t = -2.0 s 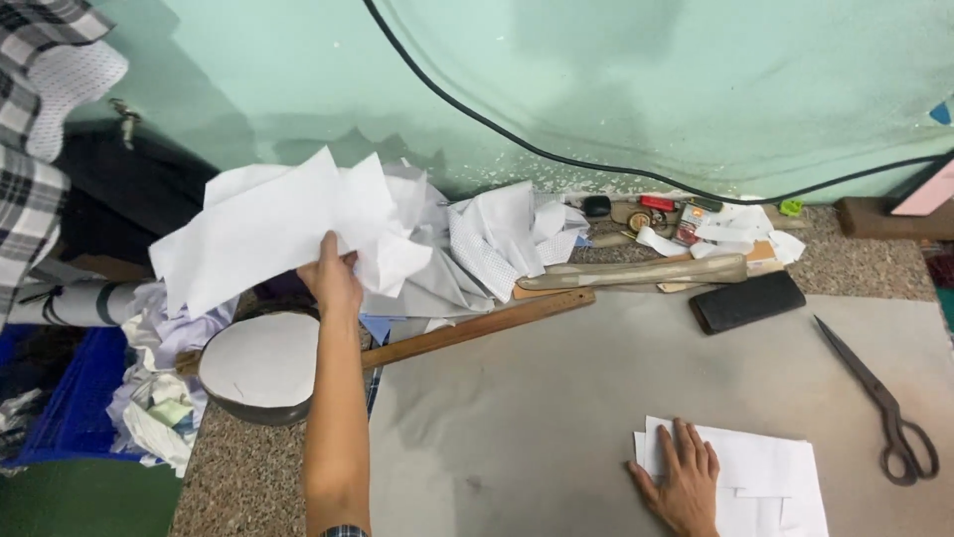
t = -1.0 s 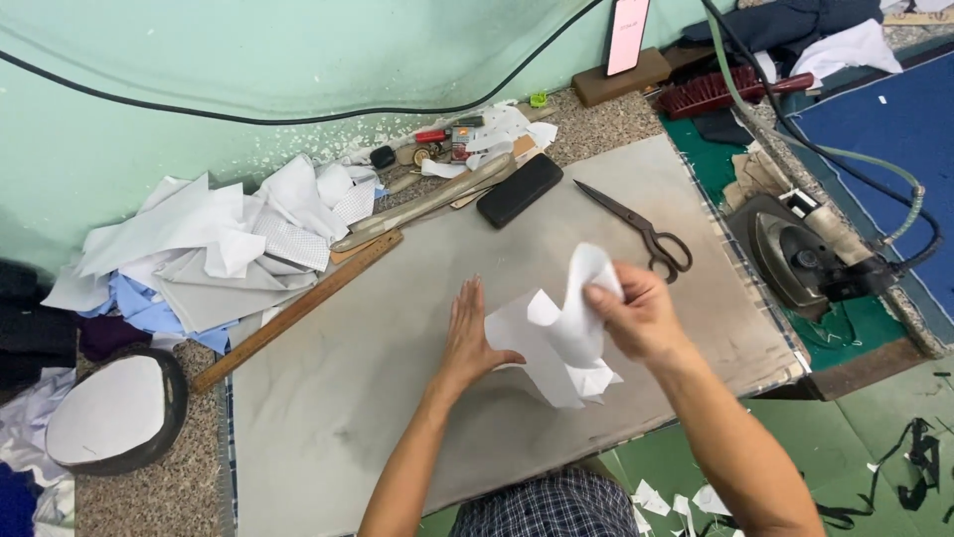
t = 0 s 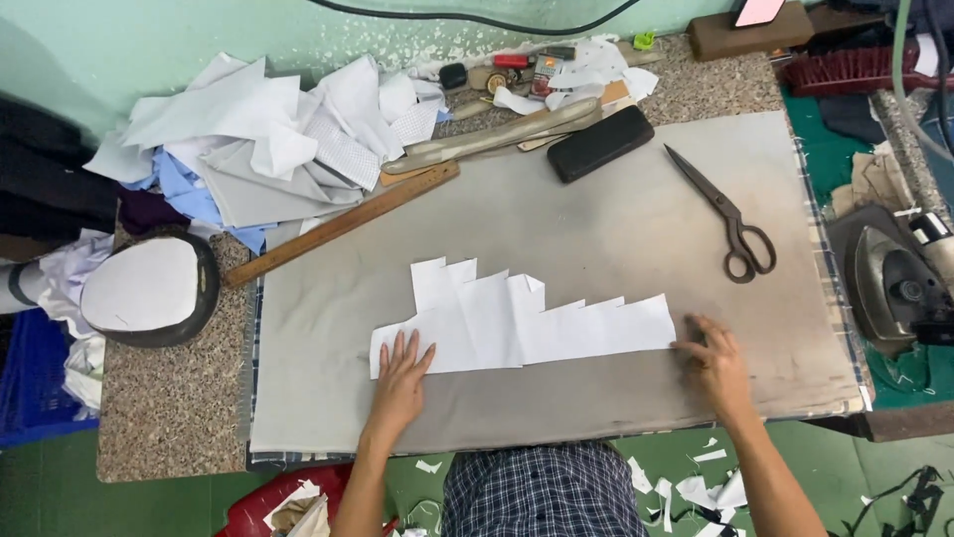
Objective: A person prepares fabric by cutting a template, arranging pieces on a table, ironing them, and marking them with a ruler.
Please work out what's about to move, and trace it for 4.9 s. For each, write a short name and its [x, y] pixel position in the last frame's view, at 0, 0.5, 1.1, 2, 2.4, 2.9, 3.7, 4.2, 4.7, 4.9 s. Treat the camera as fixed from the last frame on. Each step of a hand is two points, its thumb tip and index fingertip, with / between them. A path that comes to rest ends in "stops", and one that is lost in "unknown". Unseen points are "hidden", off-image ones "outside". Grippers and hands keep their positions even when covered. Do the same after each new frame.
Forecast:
steam iron: [902, 283] [902, 283] [902, 283] [909, 289] [880, 302] [531, 351] [392, 363] [461, 346] [534, 333] [539, 329]
left hand: [421, 378]/[435, 345] [544, 348]/[544, 309] [547, 351]/[543, 316] [690, 420]/[676, 367] [476, 389]/[439, 359] [341, 387]/[308, 373] [326, 398]/[296, 383] [433, 346]/[406, 309] [477, 341]/[454, 305] [478, 340]/[455, 304]
right hand: [698, 352]/[677, 344] [542, 341]/[539, 314] [649, 348]/[656, 320] [925, 256]/[939, 252] [881, 276]/[918, 274] [513, 342]/[535, 318] [356, 366]/[373, 338] [428, 333]/[456, 330] [512, 313]/[543, 315] [516, 310]/[547, 312]

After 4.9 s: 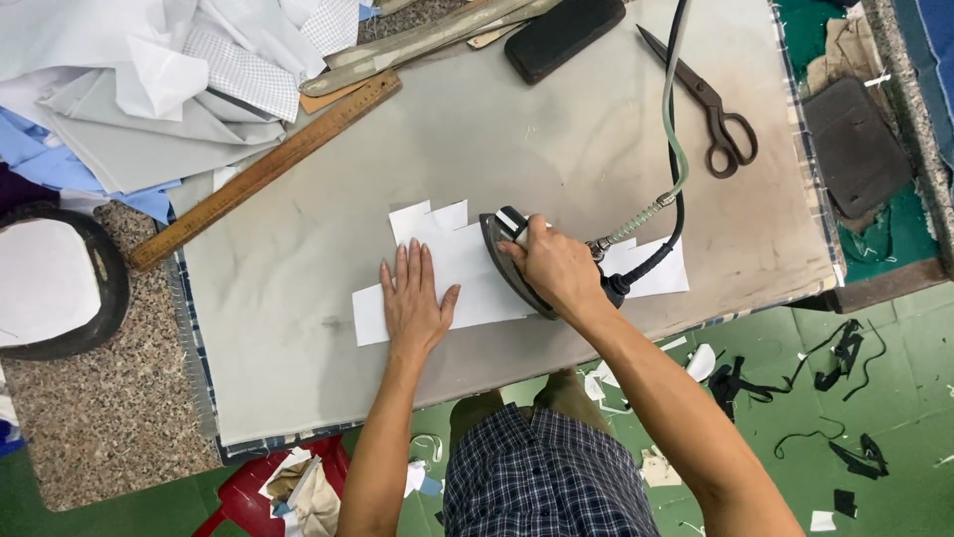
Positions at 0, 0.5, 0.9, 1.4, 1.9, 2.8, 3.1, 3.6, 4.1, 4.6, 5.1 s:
steam iron: [528, 263] [557, 267] [623, 272] [677, 274] [627, 283] [396, 258] [439, 272] [549, 248] [564, 244] [556, 258] [448, 304]
left hand: [460, 284]/[426, 248] [459, 284]/[427, 249] [458, 285]/[427, 250] [459, 283]/[428, 248] [451, 282]/[421, 248] [399, 305]/[354, 282] [412, 296]/[367, 272] [468, 277]/[430, 244] [469, 276]/[431, 243] [441, 283]/[405, 254] [297, 336]/[250, 324]
right hand: [503, 247]/[535, 243] [533, 255]/[563, 246] [611, 269]/[633, 249] [670, 283]/[681, 256] [618, 291]/[628, 263] [360, 254]/[377, 230] [400, 263]/[429, 254] [529, 230]/[557, 233] [546, 219]/[574, 222] [536, 248]/[562, 233] [421, 327]/[438, 294]

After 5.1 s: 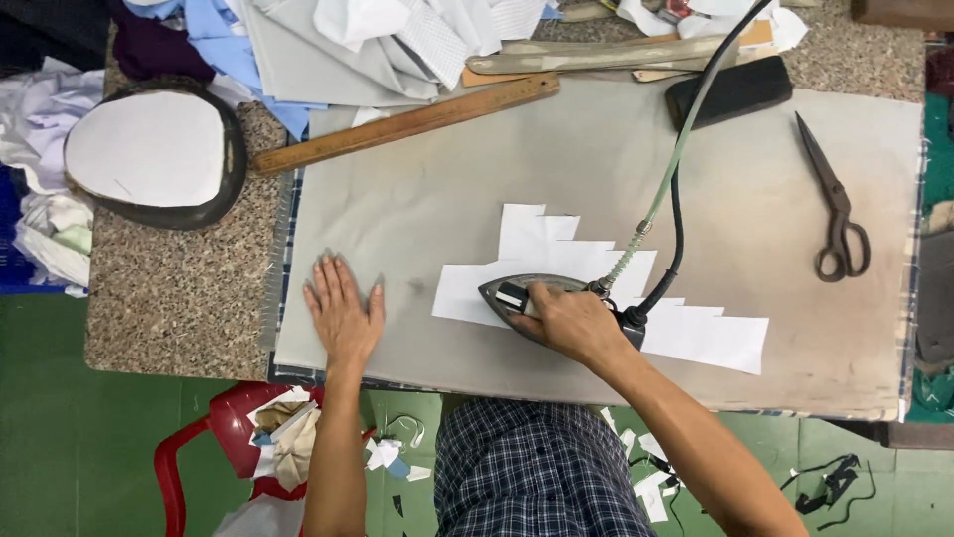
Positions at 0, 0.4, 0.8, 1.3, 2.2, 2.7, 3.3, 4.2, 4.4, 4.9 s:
steam iron: [544, 307] [460, 297] [488, 284] [564, 295] [380, 241] [514, 264] [540, 221] [525, 224] [538, 257] [657, 315]
left hand: [383, 286]/[343, 260] [358, 292]/[320, 267] [463, 288]/[434, 237] [506, 284]/[487, 240] [318, 303]/[270, 290] [425, 308]/[375, 300] [498, 284]/[454, 268] [486, 297]/[446, 274] [497, 290]/[464, 250] [524, 288]/[506, 239]
right hand: [516, 320]/[538, 295] [418, 309]/[442, 290] [462, 272]/[491, 273] [549, 276]/[578, 275] [321, 259]/[342, 226] [484, 279]/[501, 244] [510, 222]/[536, 201] [499, 198]/[526, 192] [513, 237]/[540, 237] [677, 287]/[697, 307]

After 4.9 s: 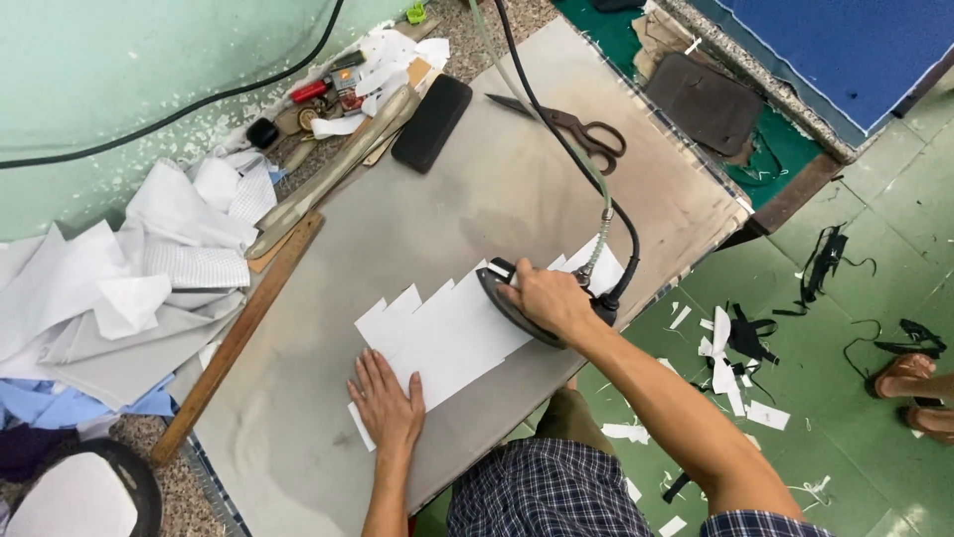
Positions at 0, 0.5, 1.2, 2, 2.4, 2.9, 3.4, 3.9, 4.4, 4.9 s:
steam iron: [529, 301] [651, 225] [699, 115] [714, 111] stops
black rectangular block: [432, 124] [432, 124] [432, 124] [432, 124] [432, 124] [432, 124] [433, 138] [436, 164] stops
wide beige collar template: [337, 175] [337, 175] [337, 175] [337, 175] [337, 175] [337, 175] [337, 175] [342, 171] [415, 227] [430, 248]
narrow beige collar band template: [331, 172] [331, 172] [331, 172] [331, 172] [331, 172] [331, 172] [331, 172] [334, 173] [397, 224] [419, 243]
left hand: [414, 375]/[373, 352] [425, 365]/[380, 350] [652, 257]/[624, 217] [400, 418]/[380, 393] [410, 393]/[370, 383] [346, 309]/[305, 304] [338, 304]/[298, 298] stops
right hand: [499, 286]/[529, 283] [652, 189]/[675, 187] [735, 95]/[751, 55] [556, 279]/[547, 254] [555, 283]/[545, 257] [491, 215]/[477, 187] [413, 209]/[418, 166] [357, 167]/[329, 154] [412, 231]/[390, 202] [337, 151]/[329, 151]

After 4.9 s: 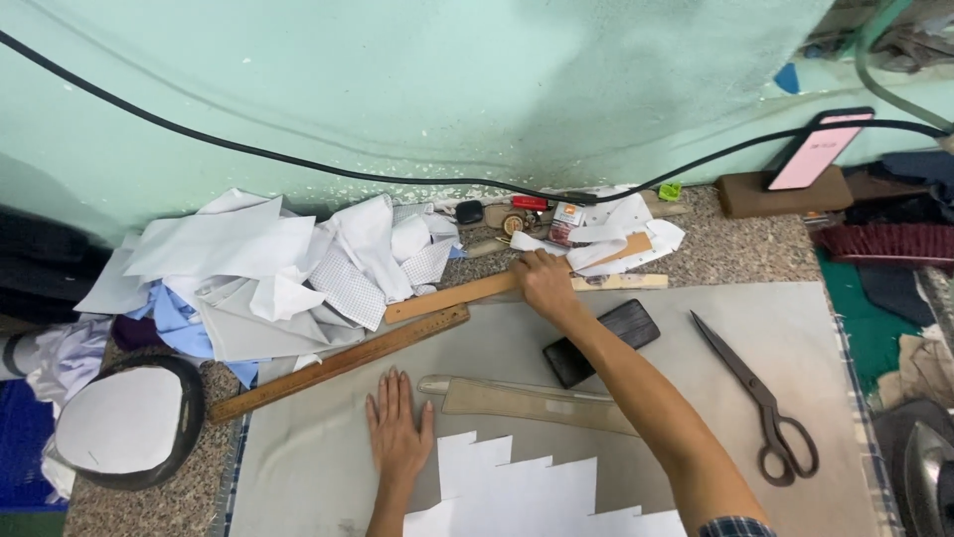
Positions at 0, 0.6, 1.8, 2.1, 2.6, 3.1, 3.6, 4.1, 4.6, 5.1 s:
wide beige collar template: [544, 406] [544, 406] [540, 349] [558, 414] outside outside outside outside outside outside
narrow beige collar band template: [537, 389] [537, 389] [571, 357] [518, 320] stops
short yellow pencil: hidden [471, 256] outside outside outside outside outside outside stops
left hand: [429, 405]/[402, 374] [428, 404]/[401, 375] [519, 367]/[527, 356] [503, 434]/[532, 415] outside outside outside outside outside outside
right hand: [524, 272]/[517, 267] [474, 242]/[472, 241] outside outside outside outside outside outside outside outside

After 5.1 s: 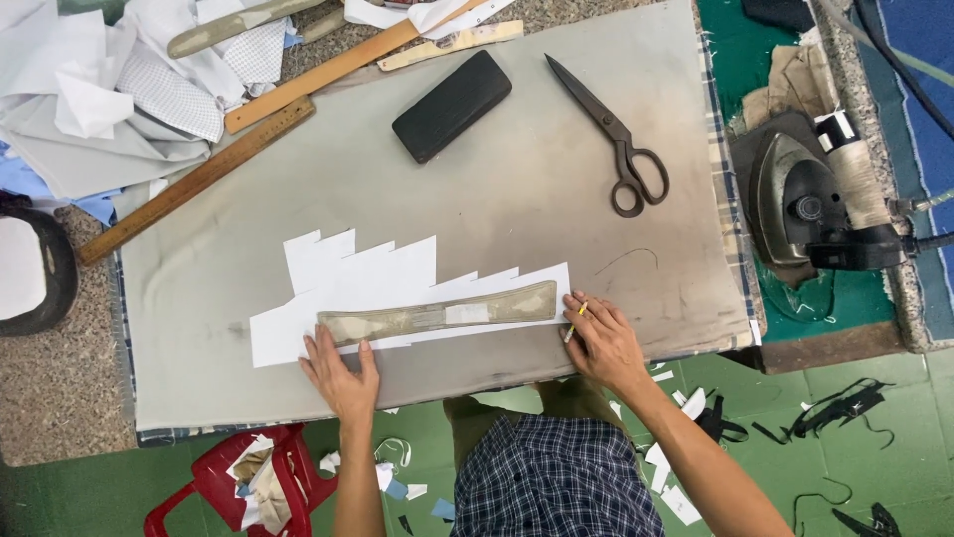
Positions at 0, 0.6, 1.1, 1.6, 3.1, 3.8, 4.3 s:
short yellow pencil: [577, 319] [577, 319] [575, 322] [576, 320] [570, 304] [567, 246] [560, 271]
left hand: [365, 342]/[325, 326] [366, 342]/[330, 326] [381, 349]/[355, 337] [508, 372]/[489, 328] [558, 354]/[539, 309] [555, 357]/[538, 310] [509, 355]/[485, 313]
right hand: [569, 332]/[563, 313] [567, 332]/[563, 313] [564, 331]/[563, 314] [564, 330]/[563, 313] [564, 300]/[567, 301] [562, 247]/[562, 241] [567, 273]/[566, 267]

